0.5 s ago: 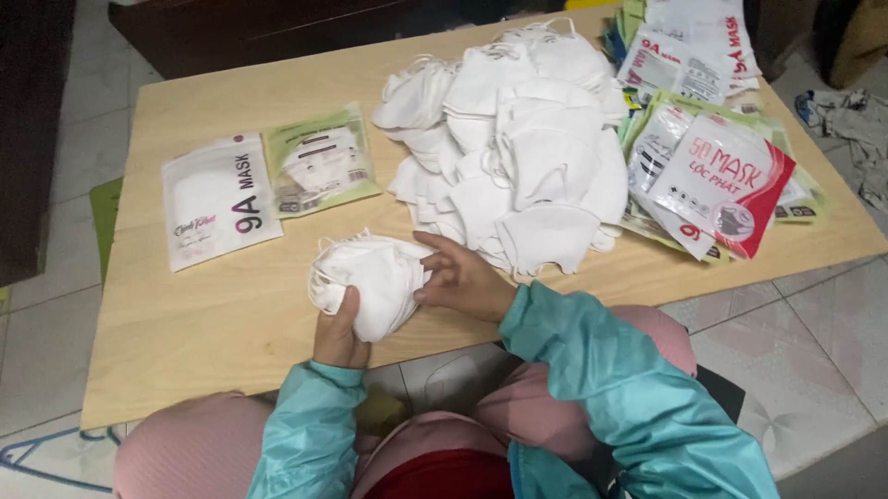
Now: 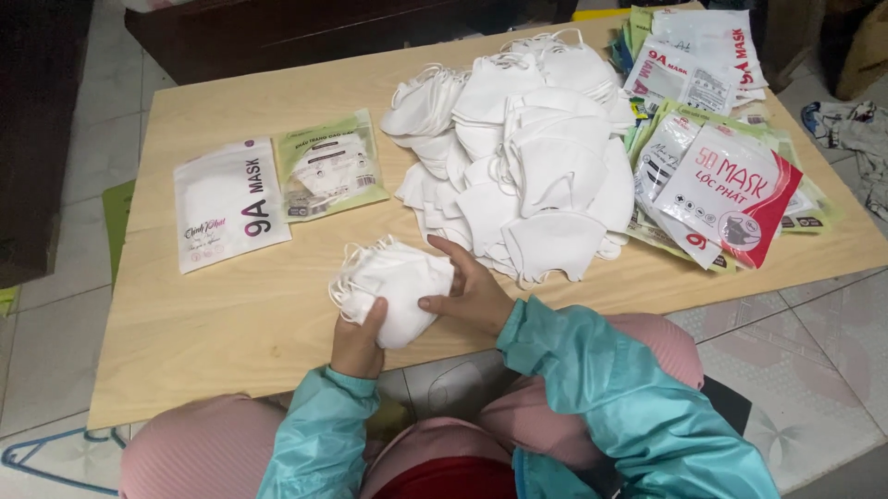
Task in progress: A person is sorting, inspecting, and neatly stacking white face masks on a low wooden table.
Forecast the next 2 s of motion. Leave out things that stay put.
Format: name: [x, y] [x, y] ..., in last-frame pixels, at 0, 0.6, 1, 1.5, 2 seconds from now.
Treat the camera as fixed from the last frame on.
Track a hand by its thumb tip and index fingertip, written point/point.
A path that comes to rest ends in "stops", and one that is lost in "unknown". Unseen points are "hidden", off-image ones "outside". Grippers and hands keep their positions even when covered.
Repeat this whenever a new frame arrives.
stack of white face masks: [397, 288] [405, 293] [374, 289] [384, 297] [384, 297]
left hand: [384, 303]/[364, 282] [404, 323]/[381, 264] [363, 293]/[346, 286] [361, 297]/[371, 277] [354, 302]/[378, 283]
right hand: [419, 306]/[430, 236] [431, 311]/[426, 275] [428, 286]/[425, 241] [427, 289]/[417, 265] [426, 300]/[425, 238]

